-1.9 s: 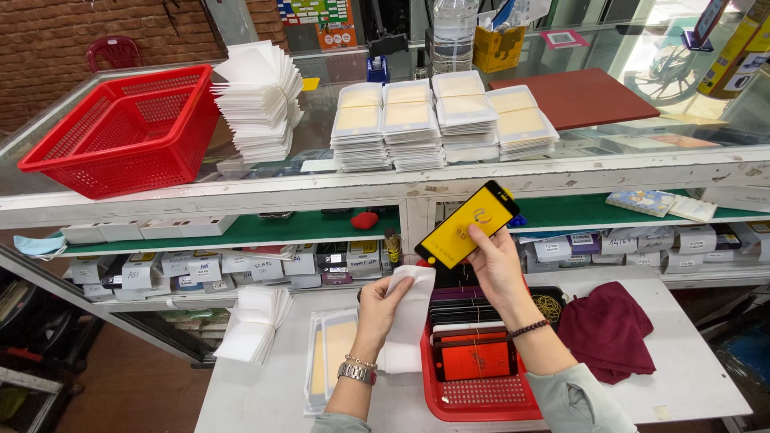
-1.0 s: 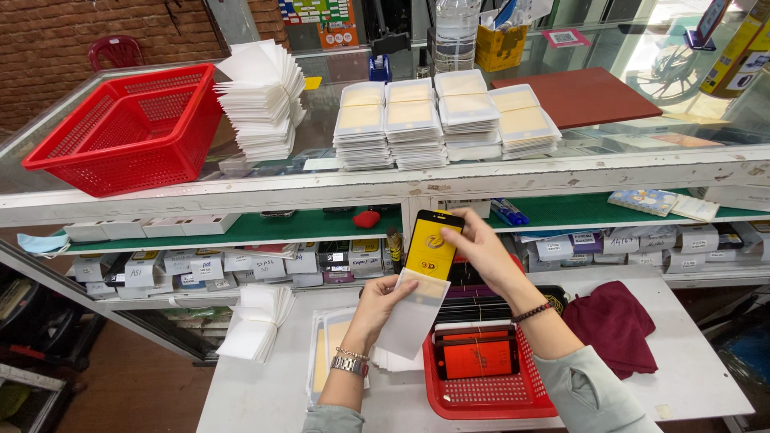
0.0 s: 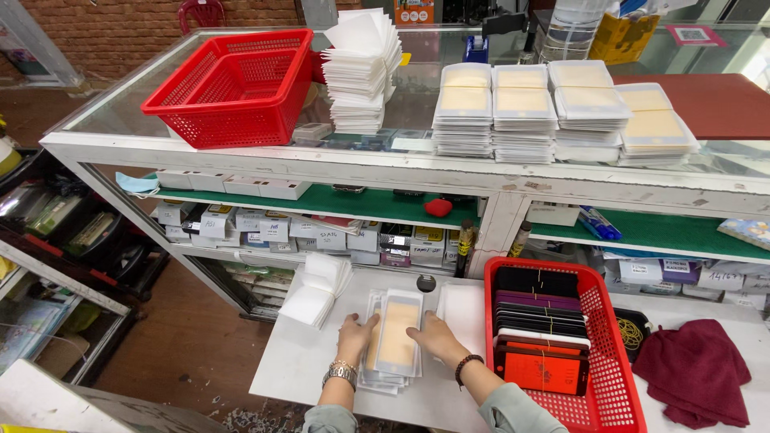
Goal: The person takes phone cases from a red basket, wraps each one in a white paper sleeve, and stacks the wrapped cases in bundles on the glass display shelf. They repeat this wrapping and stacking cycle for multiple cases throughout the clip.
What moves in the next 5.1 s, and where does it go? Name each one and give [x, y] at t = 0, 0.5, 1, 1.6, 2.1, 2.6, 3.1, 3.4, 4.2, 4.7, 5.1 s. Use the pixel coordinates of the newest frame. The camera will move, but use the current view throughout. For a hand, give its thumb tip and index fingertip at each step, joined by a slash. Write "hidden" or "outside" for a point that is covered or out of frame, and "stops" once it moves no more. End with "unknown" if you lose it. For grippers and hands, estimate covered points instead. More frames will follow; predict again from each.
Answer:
stack of sleeved yellow screen protectors: [389, 350] [393, 340] [393, 289] [389, 298] [386, 303] [392, 304] [471, 273] [531, 293] [550, 310] [538, 306] [542, 323]
yellow rubber band: hidden hidden hidden hidden hidden hidden hidden hidden [627, 326] [566, 296] [573, 270]
left hand: [384, 305]/[356, 305] [402, 326]/[376, 319] [395, 296]/[377, 271] [392, 313]/[382, 277] [391, 310]/[372, 271] [403, 311]/[378, 287] [475, 261]/[466, 249] [534, 279]/[534, 280] [554, 295]/[556, 306] [538, 292]/[549, 297] [555, 321]/[546, 305]
right hand: [403, 328]/[420, 319] [402, 330]/[406, 331] [401, 300]/[413, 266] [391, 306]/[397, 267] [414, 292]/[406, 284] [417, 295]/[411, 290] [479, 282]/[486, 266] [568, 284]/[553, 278] [626, 311]/[630, 320] [577, 290]/[572, 299] [599, 253]/[569, 259]

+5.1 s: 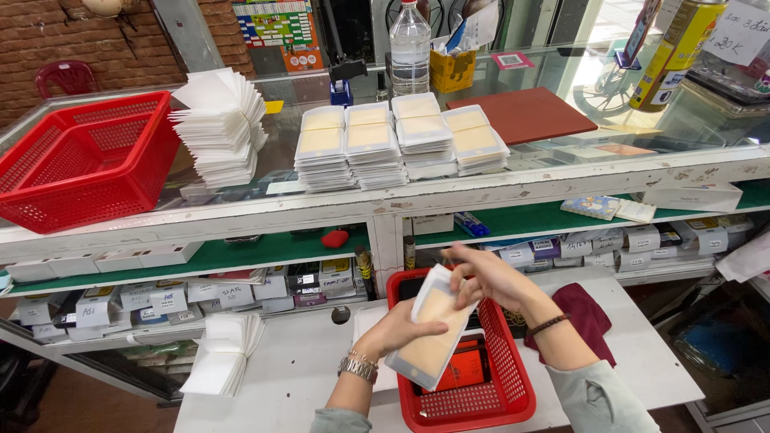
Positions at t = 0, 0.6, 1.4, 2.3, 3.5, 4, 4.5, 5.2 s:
stack of sleeved yellow screen protectors: [433, 326] [441, 299] [496, 126] [470, 119] stops
yellow rubber band: [448, 272] [442, 299] [497, 119] [469, 115] stops
bundle of orange screen protectors: [458, 367] [458, 367] [458, 367] [458, 367] [448, 377] [435, 313] [445, 327] [437, 311]
thin rubber band: [451, 369] [451, 369] [451, 369] [451, 369] hidden [440, 304] [472, 288] [475, 289]
left hand: [442, 321]/[437, 308] [445, 286]/[445, 281] [461, 190]/[458, 185] [371, 274]/[378, 270] [426, 325]/[422, 318] [442, 324]/[452, 325] [446, 340]/[451, 338] [438, 314]/[451, 312]
right hand: [457, 253]/[442, 263] [462, 284]/[463, 280] [510, 130]/[510, 129] [402, 285]/[400, 278] [455, 376]/[448, 355] [440, 307]/[446, 293] [470, 291]/[471, 291] [474, 285]/[472, 284]

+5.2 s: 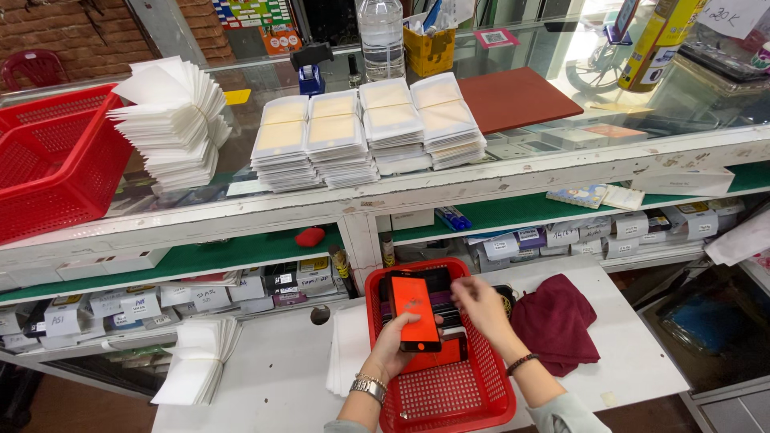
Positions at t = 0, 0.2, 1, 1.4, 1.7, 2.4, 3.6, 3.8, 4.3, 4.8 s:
bundle of orange screen protectors: [414, 313] [425, 313] [414, 321] [396, 334] stops
orange and black screen protector: hidden hidden [428, 310] [385, 255] [369, 273] [336, 348] [280, 383] stops
white paper sleeve: hidden hidden [346, 351] [338, 351] [339, 352] [335, 345] [280, 383] stops
orange and black screen protector: hidden hidden hidden hidden hidden hidden [406, 274] [381, 254] [366, 273] [331, 339]
left hand: [416, 314]/[431, 311] [422, 307]/[413, 293] [342, 329]/[328, 331] [343, 315]/[347, 314] [346, 321]/[350, 315] [337, 297]/[343, 295] [343, 307]/[344, 308] [353, 315]/[355, 315] [352, 320]/[357, 319] [333, 298]/[338, 296]
right hand: [454, 283]/[453, 280] [427, 290]/[426, 283] [426, 289]/[441, 277] [411, 254]/[411, 239] [394, 265]/[394, 246] [365, 295]/[360, 278] [421, 259]/[422, 249] [407, 243]/[406, 229] [387, 261]/[385, 244] [364, 292]/[362, 273]

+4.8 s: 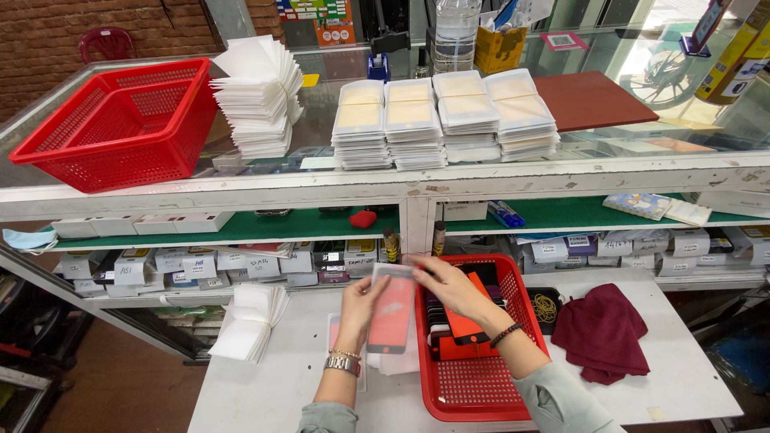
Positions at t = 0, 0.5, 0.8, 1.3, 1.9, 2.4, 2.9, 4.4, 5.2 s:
orange and black screen protector: [391, 312] [338, 347] [338, 347] [338, 347] [338, 347] [338, 347] [338, 347] hidden hidden
white paper sleeve: [391, 308] [338, 347] [338, 347] [338, 347] [338, 347] [338, 347] [338, 347] hidden hidden
orange and black screen protector: hidden [470, 303] [482, 300] [463, 274] [444, 246] [445, 247] [410, 289] [334, 347] [334, 347]
white paper sleeve: hidden [396, 330] [395, 332] [388, 333] [394, 313] [398, 314] [401, 319] [334, 347] [334, 347]
orange and black screen protector: hidden hidden hidden hidden hidden hidden hidden [441, 235] [389, 327]
left hand: [389, 276]/[391, 275] [384, 301]/[369, 299] [398, 316]/[374, 311] [388, 300]/[387, 301] [397, 296]/[400, 295] [398, 297]/[400, 295] [401, 290]/[407, 291] [407, 296]/[407, 296] [392, 280]/[395, 277]
right hand: [419, 274]/[416, 257] [458, 301]/[482, 271] [471, 291]/[488, 281] [462, 264]/[459, 254] [454, 244]/[454, 231] [453, 244]/[454, 231] [422, 254]/[416, 240] [457, 230]/[458, 212] [411, 273]/[400, 267]

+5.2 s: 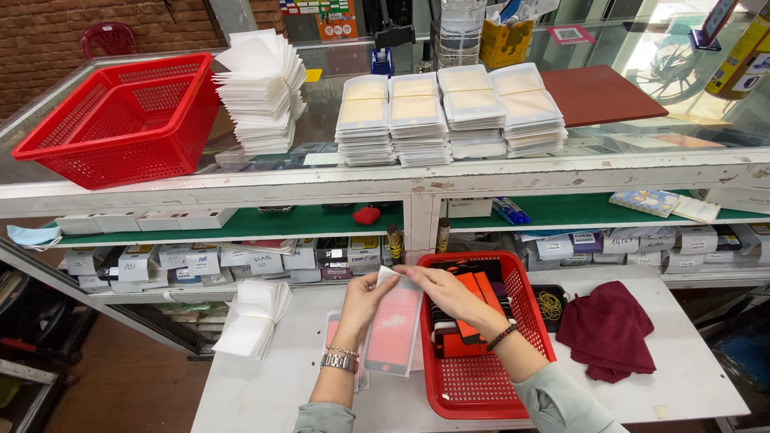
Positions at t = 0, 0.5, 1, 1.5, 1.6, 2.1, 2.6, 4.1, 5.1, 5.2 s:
orange and black screen protector: [393, 325] [339, 345] [339, 345] [339, 345] [339, 345] [339, 345] [339, 345] hidden hidden hidden
white paper sleeve: [393, 321] [339, 345] [339, 345] [339, 345] [339, 345] [339, 345] [339, 345] hidden hidden hidden
orange and black screen protector: hidden [477, 301] [490, 289] [441, 231] [439, 235] [423, 249] [419, 258] [336, 350] stops
white paper sleeve: hidden [401, 327] [400, 328] [403, 321] [403, 321] [404, 316] [401, 313] [336, 350] stops
orange and black screen protector: hidden hidden hidden hidden hidden hidden hidden [461, 244] [398, 309] [387, 312]
left hand: [396, 277]/[399, 274] [386, 299]/[371, 292] [393, 302]/[379, 303] [409, 298]/[409, 294] [410, 298]/[409, 295] [403, 294]/[409, 296] [407, 281]/[412, 282] [398, 286]/[400, 288] [400, 265]/[405, 268] [387, 268]/[388, 269]
right hand: [415, 270]/[404, 264] [461, 299]/[486, 266] [480, 277]/[494, 258] [453, 228]/[451, 215] [450, 232]/[448, 219] [435, 241]/[435, 225] [442, 221]/[436, 213] [467, 243]/[464, 231] [419, 255]/[410, 248] [423, 265]/[420, 252]

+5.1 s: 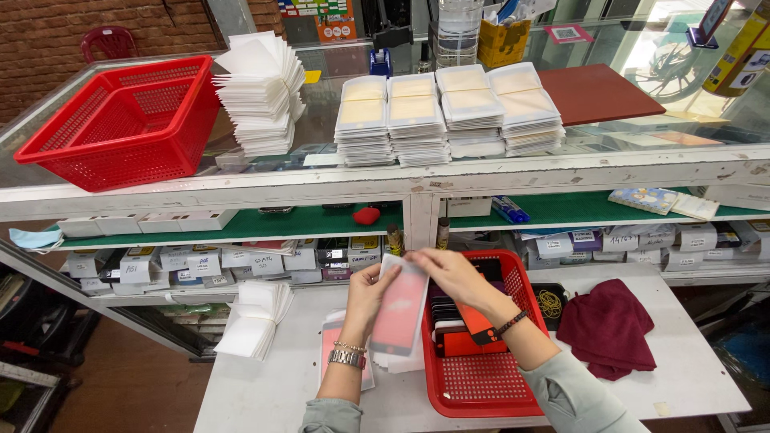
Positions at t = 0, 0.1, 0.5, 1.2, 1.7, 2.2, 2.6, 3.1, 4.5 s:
orange and black screen protector: [398, 308] [387, 311] [348, 354] [337, 354] [337, 354] [337, 354] [337, 354] hidden hidden
white paper sleeve: [398, 304] [387, 308] [348, 354] [337, 354] [337, 354] [337, 354] [337, 354] hidden hidden
orange and black screen protector: hidden hidden [475, 299] [483, 281] [451, 228] [446, 234] [413, 276] [346, 353] [341, 347]
white paper sleeve: hidden hidden [401, 326] [395, 326] [402, 312] [406, 306] [404, 310] [346, 353] [341, 347]
orange and black screen protector: hidden hidden hidden hidden hidden hidden hidden [478, 301] [449, 240]
left hand: [400, 265]/[405, 267] [387, 268]/[388, 268] [352, 308]/[331, 292] [401, 301]/[388, 291] [408, 291]/[410, 291] [409, 287]/[414, 286] [406, 281]/[413, 282] [350, 303]/[328, 283] [409, 286]/[413, 285]
right hand: [419, 254]/[410, 248] [423, 264]/[420, 252] [460, 302]/[489, 268] [476, 268]/[485, 257] [461, 229]/[461, 213] [453, 239]/[454, 223] [426, 254]/[423, 229] [459, 302]/[492, 274] [460, 235]/[464, 219]

